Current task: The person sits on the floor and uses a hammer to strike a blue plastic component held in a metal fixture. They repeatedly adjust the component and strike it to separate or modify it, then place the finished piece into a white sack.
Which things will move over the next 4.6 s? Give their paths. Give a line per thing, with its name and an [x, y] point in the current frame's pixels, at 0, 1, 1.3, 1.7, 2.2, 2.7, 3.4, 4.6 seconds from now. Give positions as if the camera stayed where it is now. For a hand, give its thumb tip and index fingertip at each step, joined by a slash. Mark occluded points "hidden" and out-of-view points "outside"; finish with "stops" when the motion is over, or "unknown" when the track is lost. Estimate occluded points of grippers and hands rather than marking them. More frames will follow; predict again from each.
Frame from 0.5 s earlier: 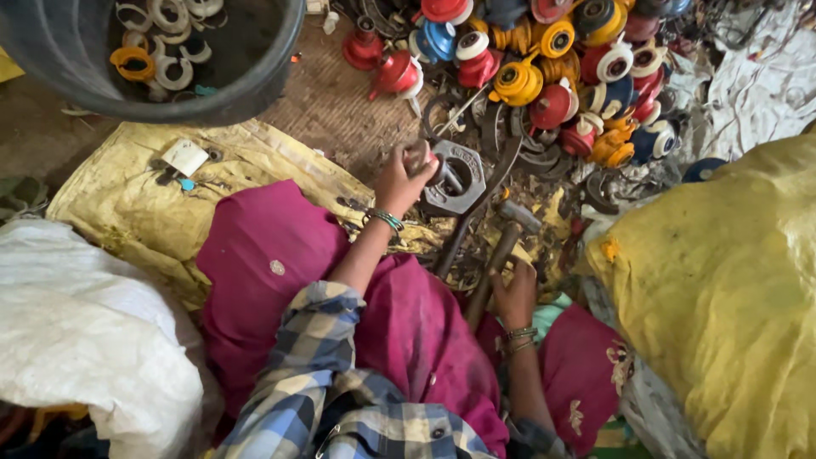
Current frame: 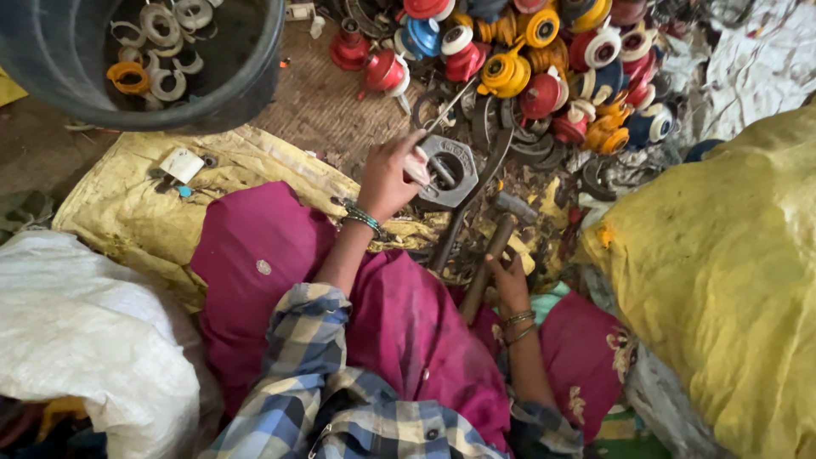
red plastic component with white ring: [414, 166] [400, 184] [408, 174] [407, 173] [432, 165] [433, 178] stops
wooden-handled hammer: [498, 242] [502, 238] [507, 238] [508, 239] [503, 241] [507, 241] [473, 220] [497, 219]
left hand: [421, 174]/[417, 131] [408, 191]/[399, 175] [416, 193]/[396, 165] [423, 198]/[403, 155] [439, 201]/[416, 159] [421, 203]/[417, 166] [426, 183]/[423, 167] [425, 194]/[420, 165]
right hand: [487, 253]/[499, 240] [500, 243]/[493, 245] [510, 237]/[500, 239] [517, 230]/[500, 231] [500, 234]/[494, 237] [497, 237]/[494, 240] [459, 245]/[483, 224] [483, 247]/[503, 230]

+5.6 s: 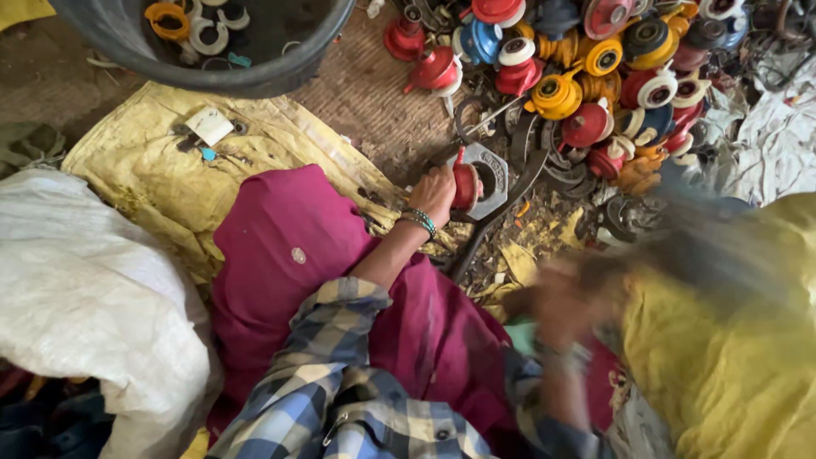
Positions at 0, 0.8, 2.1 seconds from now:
wooden-handled hammer: [618, 270] [516, 274] [593, 246]
left hand: [444, 194]/[447, 171] [470, 191]/[443, 170] [451, 163]/[443, 163]
right hand: [545, 270]/[580, 251] [506, 267]/[503, 266] [545, 260]/[579, 249]

